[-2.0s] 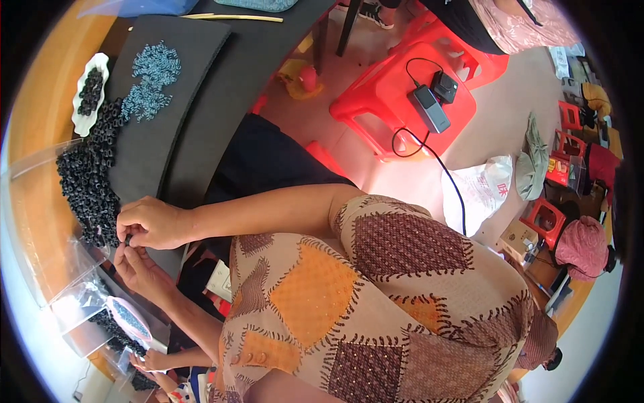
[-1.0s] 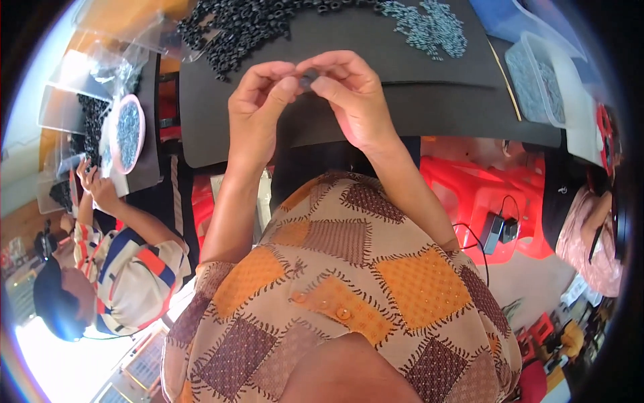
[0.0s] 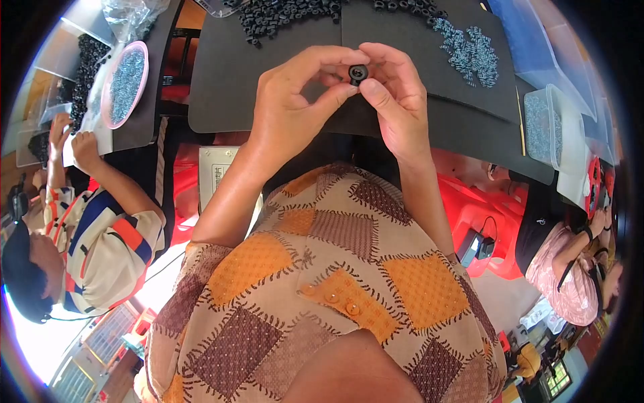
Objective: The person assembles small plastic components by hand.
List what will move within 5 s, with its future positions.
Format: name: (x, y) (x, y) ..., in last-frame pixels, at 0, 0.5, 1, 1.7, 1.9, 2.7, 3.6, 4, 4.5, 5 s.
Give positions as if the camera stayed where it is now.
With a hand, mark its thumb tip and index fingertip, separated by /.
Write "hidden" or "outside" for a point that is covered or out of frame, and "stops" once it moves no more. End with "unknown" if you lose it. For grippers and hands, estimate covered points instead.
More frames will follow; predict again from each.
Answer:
black plastic cord lock: (358, 74) (351, 77) (346, 73) (344, 84) (342, 85) (348, 92) (362, 106) (352, 115) (349, 129) (352, 138)
left hand: (351, 87)/(356, 58) (342, 89)/(353, 62) (330, 81)/(333, 63) (334, 88)/(330, 78) (334, 90)/(327, 78) (342, 98)/(334, 89) (351, 110)/(364, 94) (348, 128)/(358, 109) (338, 137)/(351, 120) (342, 142)/(358, 130)
right hand: (363, 83)/(361, 50) (361, 80)/(357, 48) (359, 79)/(355, 59) (348, 91)/(351, 74) (353, 86)/(350, 78) (354, 91)/(350, 113) (374, 101)/(360, 122) (362, 119)/(354, 94) (347, 137)/(338, 116) (340, 143)/(346, 128)

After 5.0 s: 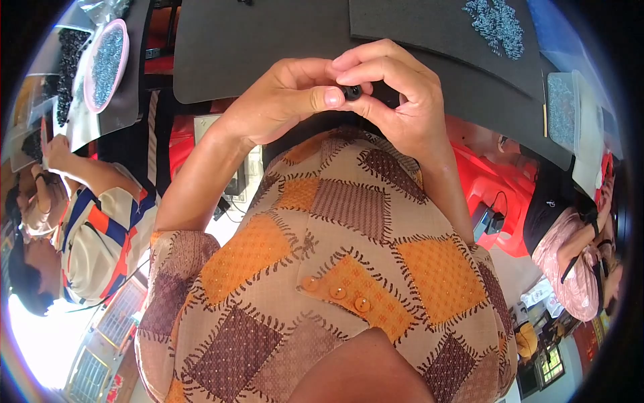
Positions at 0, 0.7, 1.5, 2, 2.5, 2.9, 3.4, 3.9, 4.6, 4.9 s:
black plastic cord lock: (352, 92) (358, 93) (357, 86) (348, 72) (340, 55) (346, 60) (354, 51) (355, 52) (346, 35) (354, 39)
left hand: (339, 97)/(360, 83) (343, 89)/(370, 80) (349, 90)/(361, 81) (344, 78)/(360, 67) (343, 69)/(349, 53) (343, 67)/(351, 50) (349, 60)/(352, 40) (346, 60)/(345, 48) (346, 50)/(346, 35) (337, 41)/(352, 40)
right hand: (338, 99)/(345, 79) (341, 99)/(350, 78) (342, 92)/(345, 71) (348, 72)/(338, 57) (359, 62)/(357, 49) (357, 50)/(363, 64) (371, 32)/(367, 61) (361, 30)/(366, 59) (365, 36)/(355, 37) (365, 51)/(361, 31)

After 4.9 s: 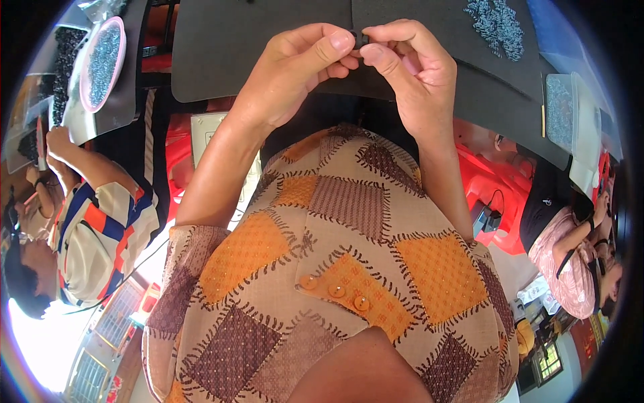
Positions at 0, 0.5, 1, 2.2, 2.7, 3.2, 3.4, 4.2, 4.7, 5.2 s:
black plastic cord lock: (359, 39) (363, 43) (370, 49) (352, 48) (355, 50) (328, 3) outside outside outside outside
left hand: (342, 41)/(356, 41) (363, 54)/(355, 44) (362, 58)/(362, 43) (343, 56)/(358, 43) (347, 58)/(369, 45) (346, 12)/(364, 15) (335, 18)/(361, 20) outside outside outside
right hand: (369, 52)/(366, 32) (378, 36)/(370, 56) (382, 34)/(377, 58) (354, 58)/(352, 37) (356, 58)/(358, 40) (380, 19)/(377, 13) (405, 17)/(399, 14) (414, 16)/(408, 22) (399, 11)/(400, 3) (387, 12)/outside

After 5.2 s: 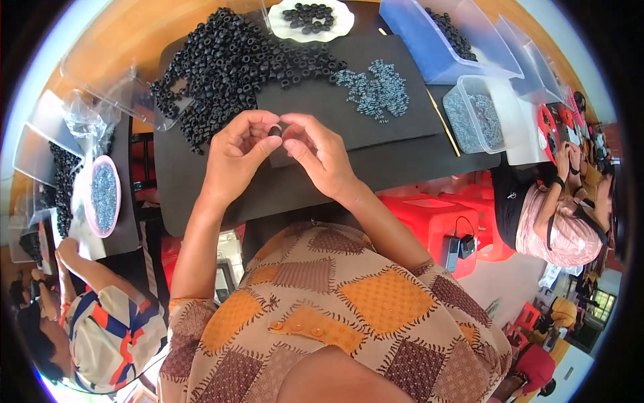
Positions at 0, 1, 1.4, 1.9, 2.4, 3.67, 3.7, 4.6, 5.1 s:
black plastic cord lock: (276, 131) (314, 130) (307, 139) (308, 140) hidden hidden hidden hidden hidden
black plastic cord lock housing: hidden hidden hidden hidden hidden hidden hidden (279, 126) (272, 138)
left hand: (274, 137)/(273, 119) (312, 134)/(298, 115) (307, 140)/(292, 126) (309, 144)/(300, 131) (309, 144)/(301, 136) (266, 131)/(266, 124) (270, 123)/(270, 113) (277, 135)/(276, 119) (267, 149)/(267, 128)
right hand: (286, 144)/(285, 121) (313, 142)/(319, 118) (309, 146)/(315, 130) (312, 146)/(314, 135) (312, 146)/(311, 134) (305, 358)/(287, 364) (310, 324)/(292, 324) (391, 118)/(389, 112) (378, 119)/(377, 115)

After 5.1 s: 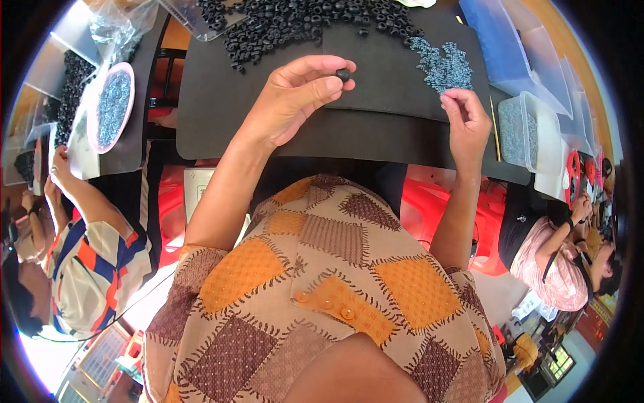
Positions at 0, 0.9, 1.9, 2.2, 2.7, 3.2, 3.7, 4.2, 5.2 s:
black plastic cord lock housing: (343, 75) (337, 86) (324, 85) (319, 93) (299, 101) (306, 95) (281, 98) (267, 89) (306, 89)
small bluish metal spring: (443, 94) (347, 83) (335, 86) (325, 92) (303, 98) (308, 95) (282, 97) hidden hidden
small black plastic plunger: hidden hidden hidden hidden hidden hidden hidden (330, 39) (322, 89)
left hand: (335, 85)/(340, 63) (336, 98)/(334, 77) (320, 96)/(323, 76) (318, 101)/(314, 86) (302, 108)/(297, 95) (310, 105)/(303, 86) (286, 108)/(283, 90) (264, 100)/(264, 80) (301, 101)/(300, 79)
right hand: (444, 97)/(445, 94) (356, 85)/(354, 79) (341, 90)/(340, 81) (330, 96)/(331, 88) (313, 99)/(310, 92) (318, 96)/(314, 89) (333, 59)/(327, 49) (319, 45)/(325, 38) (327, 95)/(327, 84)

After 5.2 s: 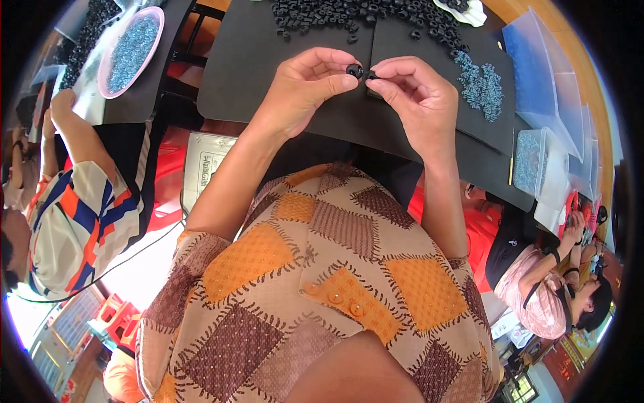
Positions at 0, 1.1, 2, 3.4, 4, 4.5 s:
black plastic cord lock housing: (354, 71) (327, 78) (323, 83) (342, 69) stops
small black plastic plunger: (371, 75) (339, 81) (331, 84) (365, 62) (369, 68) (359, 73)
left hand: (347, 81)/(350, 60) (321, 86)/(327, 67) (318, 91)/(322, 73) (322, 73)/(333, 58) (334, 77)/(343, 60) (334, 77)/(342, 59)
right hand: (375, 82)/(378, 71) (342, 87)/(345, 77) (334, 91)/(336, 82) (369, 70)/(371, 57) (374, 75)/(378, 62) (367, 78)/(368, 67)

